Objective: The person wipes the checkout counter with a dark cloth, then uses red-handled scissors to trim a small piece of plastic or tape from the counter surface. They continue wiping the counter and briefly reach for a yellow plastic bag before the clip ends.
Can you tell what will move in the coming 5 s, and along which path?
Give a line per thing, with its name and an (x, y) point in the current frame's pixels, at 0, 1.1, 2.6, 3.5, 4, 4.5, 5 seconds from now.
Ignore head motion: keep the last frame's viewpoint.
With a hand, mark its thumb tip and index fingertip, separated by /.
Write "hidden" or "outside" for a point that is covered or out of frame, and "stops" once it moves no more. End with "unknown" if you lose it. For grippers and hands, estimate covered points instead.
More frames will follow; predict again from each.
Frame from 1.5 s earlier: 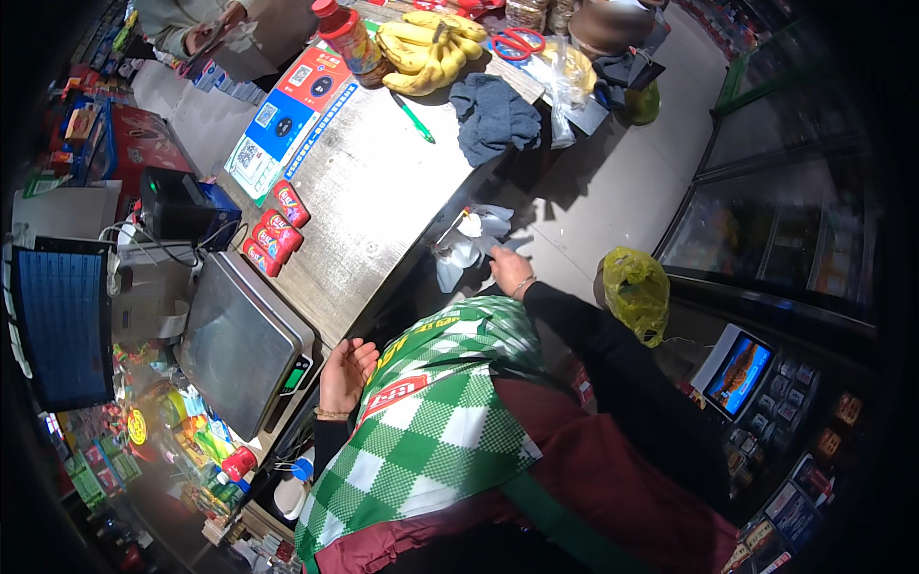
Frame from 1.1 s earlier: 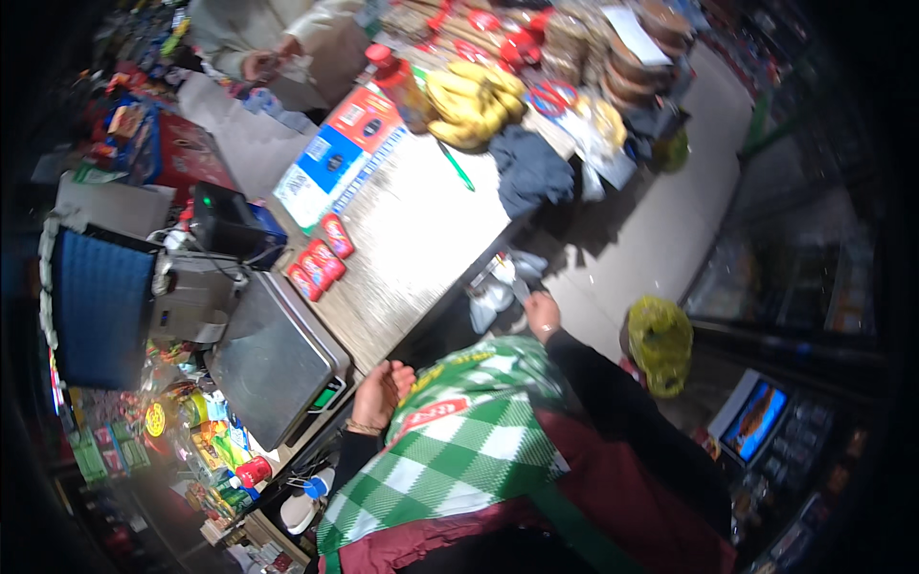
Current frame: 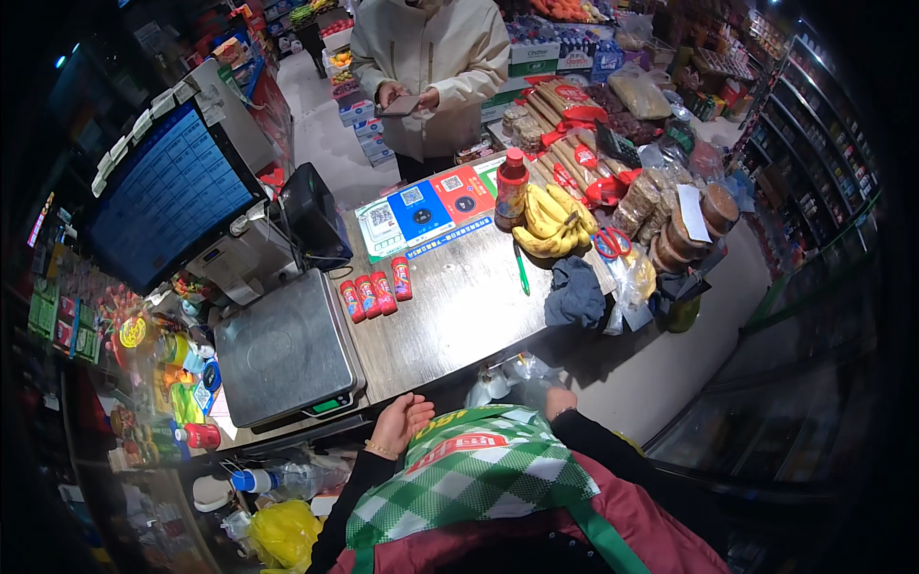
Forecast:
left hand: (407, 394)/(421, 399) (417, 390)/(429, 395) (418, 395)/(429, 401) (437, 392)/(448, 400) (421, 396)/(435, 401) (343, 366)/(358, 360) (196, 232)/(160, 228)
right hand: (549, 397)/(551, 397) (566, 421)/(569, 418) (502, 373)/(503, 365) (505, 360)/(515, 361) (506, 359)/(516, 358) (512, 360)/(519, 349) (515, 372)/(517, 345)

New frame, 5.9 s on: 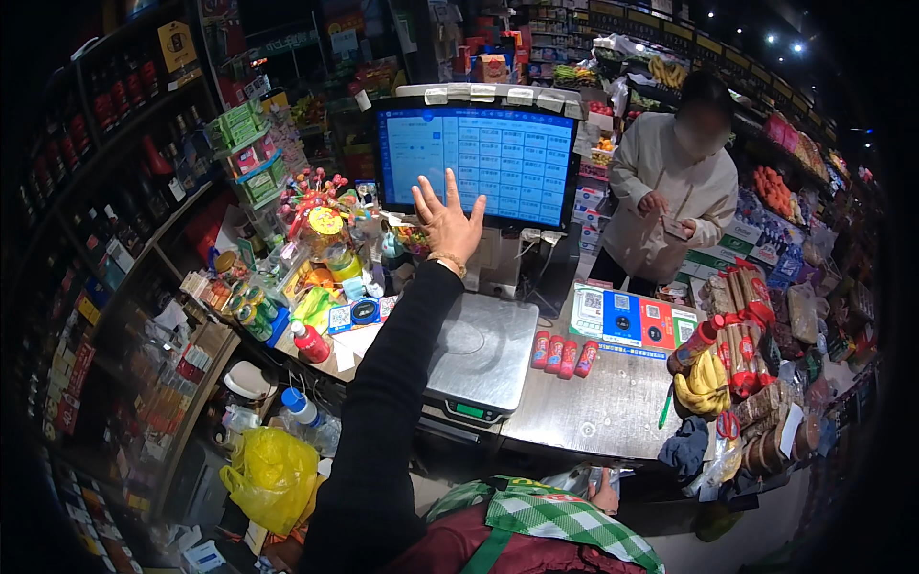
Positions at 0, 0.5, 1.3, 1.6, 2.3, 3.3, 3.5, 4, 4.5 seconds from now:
dark gray cloth: (684, 448) (684, 448) (684, 448) (684, 448) (684, 448) (609, 458) (595, 445) (590, 452) (589, 438)
left hand: (483, 201)/(446, 171) (486, 203)/(442, 174) (532, 415)/(540, 416) (524, 413)/(533, 421) (532, 427)/(538, 443) (624, 434)/(624, 449) (612, 416)/(621, 432) (603, 425)/(607, 436) (596, 406)/(614, 424)
right hand: (590, 488)/(609, 466) (589, 489)/(609, 467) (602, 476)/(625, 470) (596, 469)/(600, 473) (630, 467)/(639, 464) (610, 470)/(617, 452) (616, 465)/(626, 454) (600, 464)/(611, 443) (599, 472)/(606, 447)

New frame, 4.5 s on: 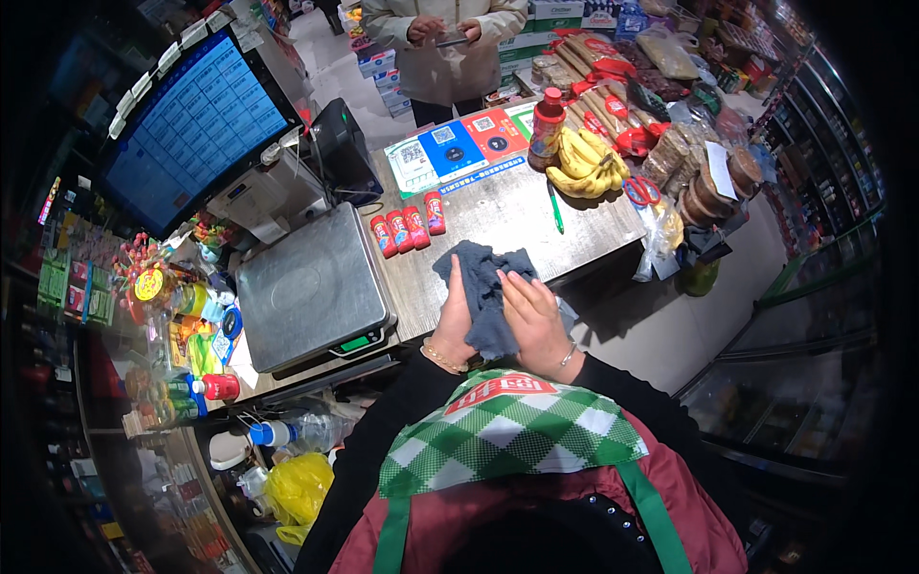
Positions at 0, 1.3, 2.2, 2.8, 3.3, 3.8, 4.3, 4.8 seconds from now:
dark gray cloth: (484, 294) (500, 305) (601, 235) stops
red-handled scissors: (643, 192) (643, 192) (643, 192) (633, 194) (627, 299) (542, 333) (533, 332) (533, 330)
left hand: (464, 261)/(497, 266) (499, 279)/(509, 285) (514, 286)/(549, 308) (507, 284)/(514, 302) (501, 260)/(499, 282) (469, 304)/(453, 288) (465, 308)/(439, 289) (478, 308)/(455, 289)
right hand: (516, 326)/(502, 297) (523, 345)/(511, 323) (628, 200)/(635, 194) (639, 188)/(641, 189) (619, 314)/(620, 294) (548, 357)/(559, 331) (538, 354)/(553, 331) (538, 352)/(554, 329)

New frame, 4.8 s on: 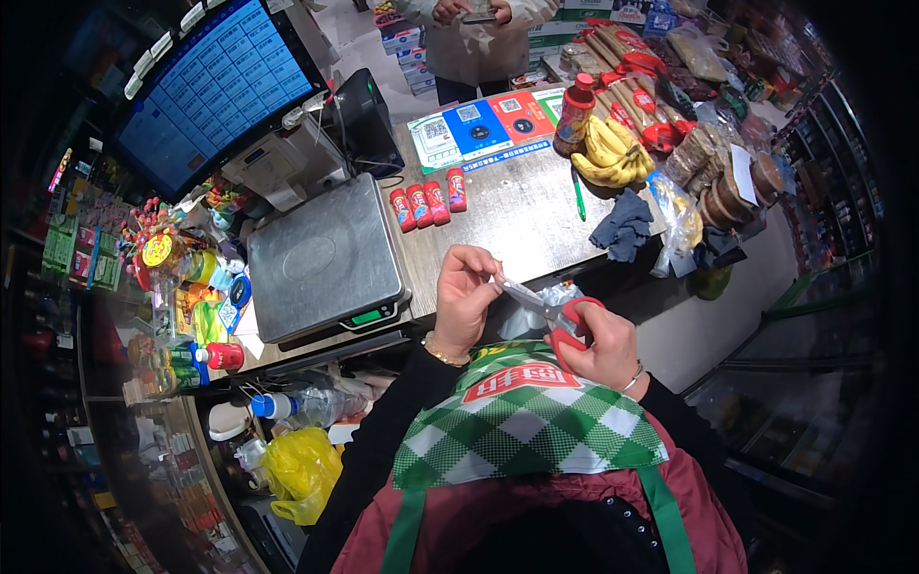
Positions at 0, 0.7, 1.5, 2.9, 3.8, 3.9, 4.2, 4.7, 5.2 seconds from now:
left hand: (498, 288)/(476, 267) (491, 284)/(472, 264) (481, 279)/(484, 271) (482, 280)/(452, 253) (493, 283)/(468, 252) (494, 284)/(469, 252) (494, 287)/(471, 248) (492, 305)/(476, 252) (490, 305)/(477, 251)
right hand: (555, 338)/(574, 315) (556, 340)/(572, 317) (555, 336)/(572, 313) (557, 335)/(573, 315) (560, 342)/(577, 317) (561, 342)/(577, 317) (572, 338)/(586, 311) (581, 334)/(591, 301) (578, 331)/(588, 296)

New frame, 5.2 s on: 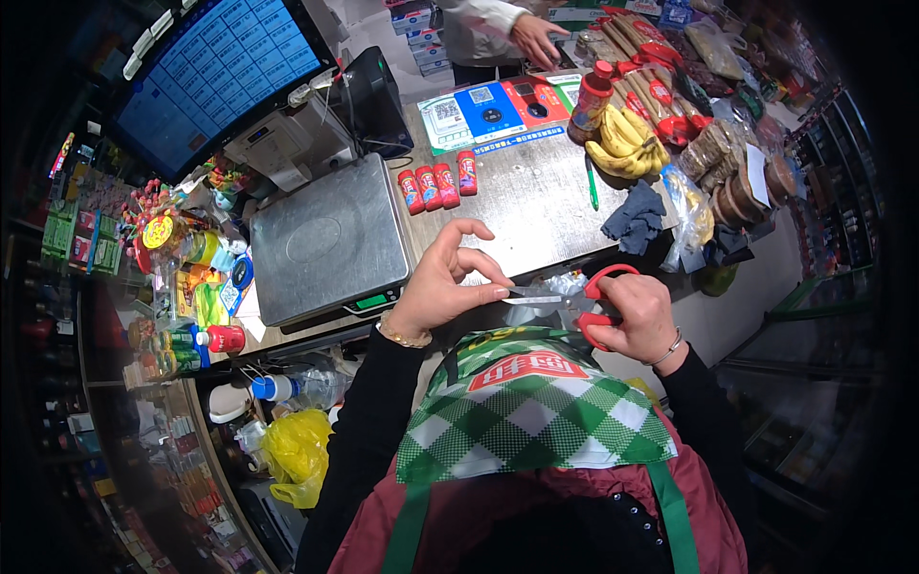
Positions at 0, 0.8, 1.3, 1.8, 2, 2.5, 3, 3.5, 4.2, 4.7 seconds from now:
red-handled scissors: (574, 303) (571, 306) (569, 305) (572, 298) (572, 294) (571, 286) (521, 276) (509, 268) (501, 274) (483, 293)
left hand: (502, 294)/(489, 238) (501, 296)/(497, 247) (498, 291)/(493, 243) (498, 281)/(495, 246) (498, 278)/(497, 248) (507, 271)/(520, 249) (516, 258)/(536, 252) (509, 245)/(522, 245) (504, 267)/(504, 274) (494, 290)/(490, 302)
right hand: (589, 324)/(601, 289) (582, 327)/(596, 293) (579, 327)/(594, 294) (582, 317)/(596, 282) (582, 313)/(597, 280) (577, 308)/(593, 279) (533, 310)/(518, 285) (535, 302)/(518, 291) (551, 239)/(534, 231) (544, 273)/(529, 267)

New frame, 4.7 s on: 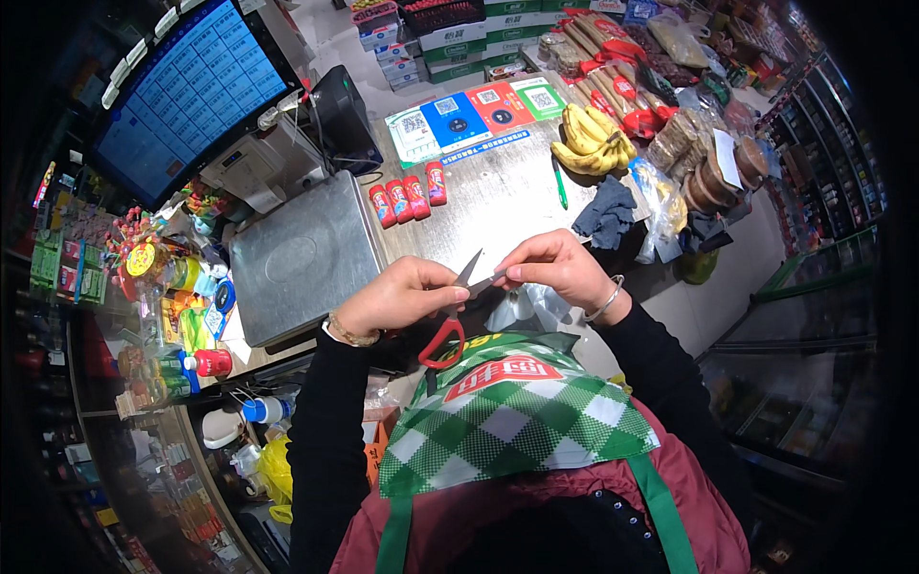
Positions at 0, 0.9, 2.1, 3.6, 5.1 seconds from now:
red-handled scissors: (455, 298) (460, 310) (464, 304) (468, 312) (455, 305)
left hand: (466, 295)/(463, 307) (466, 317)/(459, 321) (463, 317)/(461, 312) (463, 324)/(464, 315) (459, 313)/(457, 309)
right hand: (513, 273)/(498, 269) (518, 294)/(500, 292) (513, 292)/(496, 292) (514, 300)/(498, 303) (511, 276)/(503, 279)

